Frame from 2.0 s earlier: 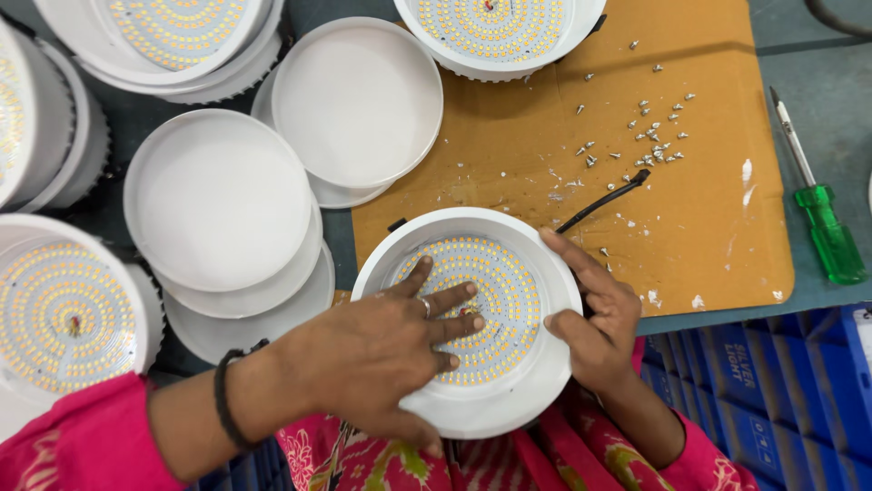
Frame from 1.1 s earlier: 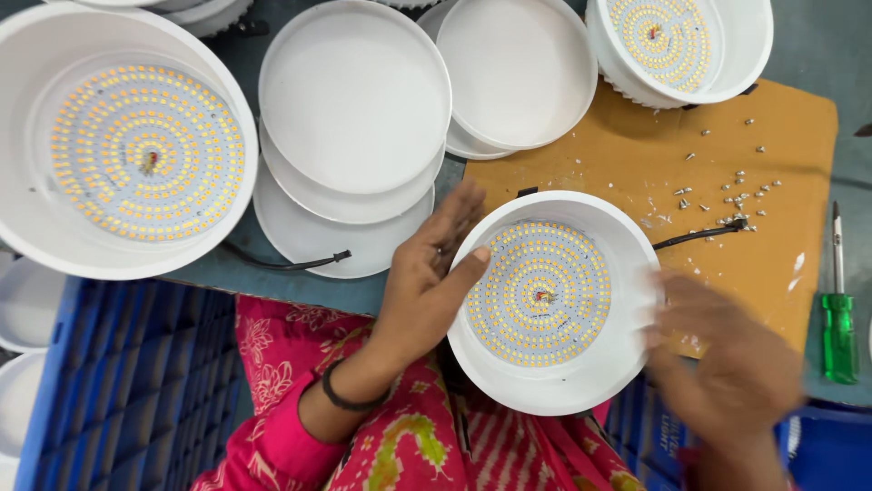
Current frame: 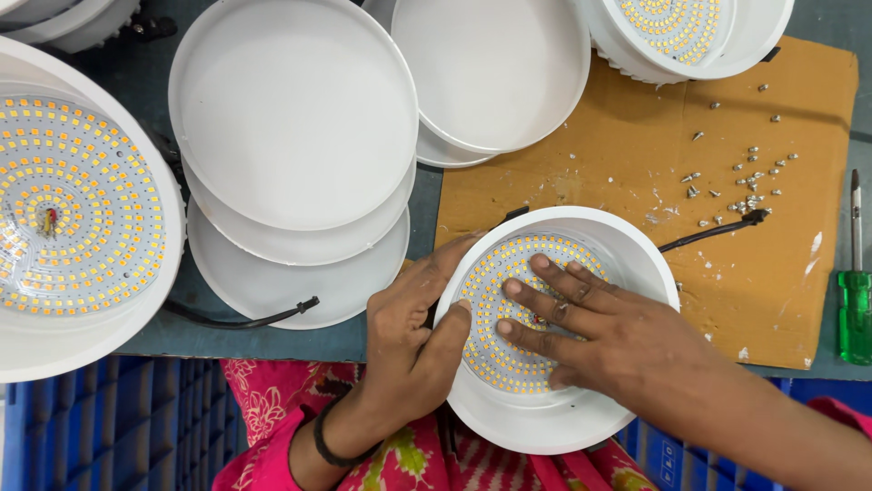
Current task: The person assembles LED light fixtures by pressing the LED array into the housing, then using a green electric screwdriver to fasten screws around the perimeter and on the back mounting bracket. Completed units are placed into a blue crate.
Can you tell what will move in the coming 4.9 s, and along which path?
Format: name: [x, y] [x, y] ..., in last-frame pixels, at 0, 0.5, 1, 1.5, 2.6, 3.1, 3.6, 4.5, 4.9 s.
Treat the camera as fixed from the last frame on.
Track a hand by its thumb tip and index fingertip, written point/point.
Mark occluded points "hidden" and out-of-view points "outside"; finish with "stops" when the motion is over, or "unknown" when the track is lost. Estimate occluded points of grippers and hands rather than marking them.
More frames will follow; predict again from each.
white round light housing with LED array and black cable: [556, 330] [558, 322] [554, 328] [550, 332] [563, 324] [565, 322] [569, 321] [578, 317] [577, 324]
left hand: [458, 303]/[477, 237] [457, 299]/[479, 234] [454, 303]/[473, 238] [453, 308]/[469, 240] [464, 302]/[478, 231] [470, 299]/[482, 232] [478, 299]/[487, 229] [484, 298]/[498, 227] [480, 310]/[492, 243]
right hand: [557, 383]/[504, 327] [559, 374]/[504, 321] [546, 385]/[497, 324] [538, 386]/[496, 323] [525, 377]/[513, 300] [517, 378]/[523, 295] [516, 370]/[532, 289] [515, 355]/[552, 280] [520, 360]/[549, 283]

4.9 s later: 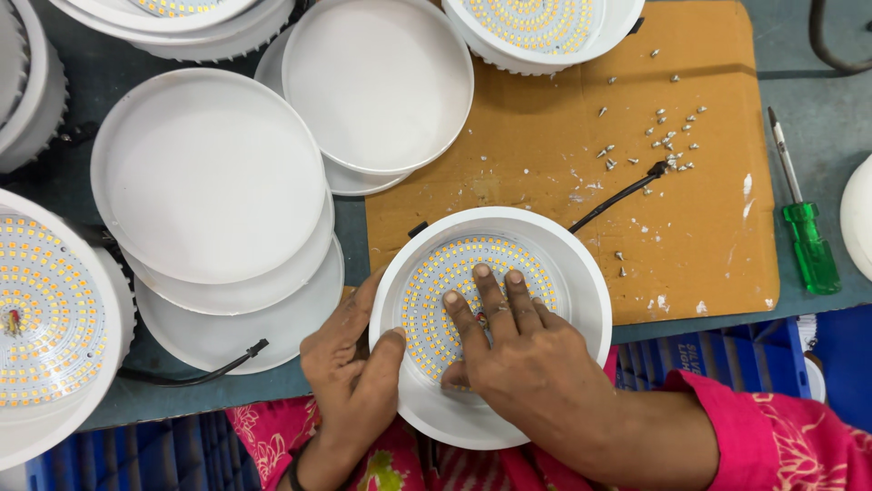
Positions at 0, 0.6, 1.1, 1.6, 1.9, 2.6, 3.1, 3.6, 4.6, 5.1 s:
white round light housing with LED array and black cable: [490, 327] [485, 330] [485, 331] [484, 330] [486, 330] [479, 329] [478, 338] [476, 341] [483, 344] [481, 346]
left hand: [392, 335]/[389, 270] [386, 339]/[381, 275] [384, 340]/[378, 276] [385, 340]/[380, 274] [386, 340]/[381, 274] [377, 337]/[373, 269] [374, 343]/[375, 276] [373, 350]/[375, 285] [381, 353]/[378, 283] [381, 355]/[374, 286]
right hand: [449, 373]/[462, 293] [438, 375]/[458, 297] [434, 372]/[460, 295] [429, 367]/[458, 294] [428, 366]/[460, 294] [477, 348]/[476, 305] [435, 386]/[462, 283] [460, 388]/[451, 298] [470, 399]/[470, 317] [475, 396]/[469, 319]

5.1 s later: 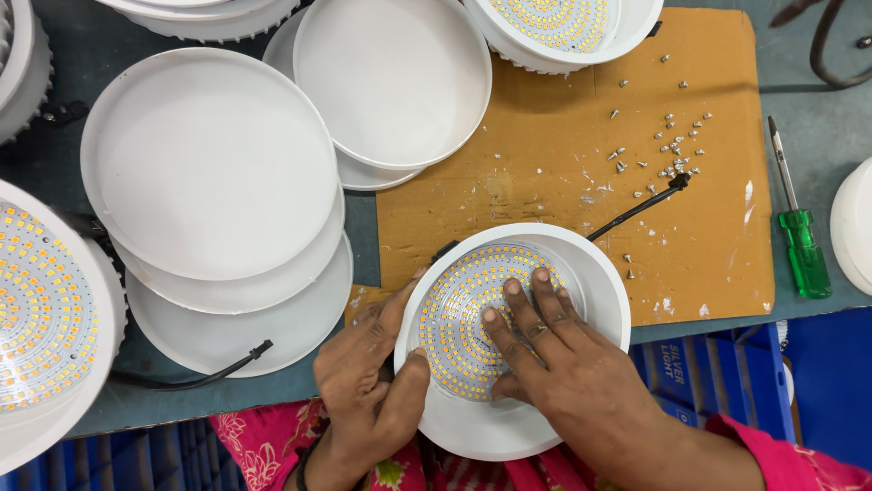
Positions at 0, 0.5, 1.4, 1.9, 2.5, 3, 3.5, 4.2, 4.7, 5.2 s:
right hand: [498, 393]/[494, 315] [504, 388]/[496, 313] [520, 381]/[496, 315] [535, 375]/[491, 312] [534, 377]/[488, 312] [535, 367]/[489, 313] [541, 354]/[499, 325] [475, 385]/[498, 276] [487, 389]/[491, 282] [494, 394]/[486, 286]

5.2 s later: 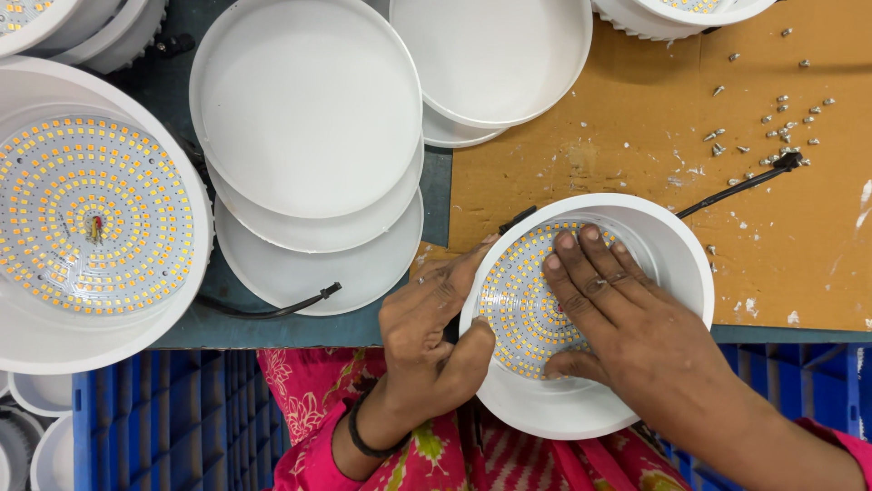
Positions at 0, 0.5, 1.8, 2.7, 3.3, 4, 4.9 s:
right hand: [551, 374]/[557, 260] [558, 374]/[552, 265] [572, 364]/[541, 268] [583, 355]/[531, 267] [575, 356]/[541, 263] [581, 362]/[538, 271] [827, 335]/[838, 333]

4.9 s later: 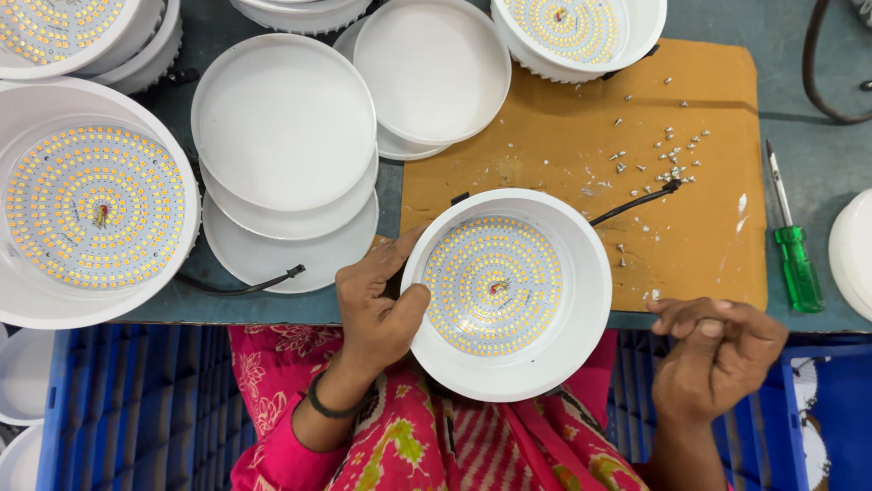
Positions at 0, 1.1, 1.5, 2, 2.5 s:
left hand: [415, 286]/[426, 225] [444, 213]/[431, 165] [617, 139]/[615, 131] unknown
right hand: [711, 314]/[719, 313] [627, 327]/[640, 326] [708, 357]/[708, 355] [737, 377]/[742, 370] [755, 371]/[750, 354]

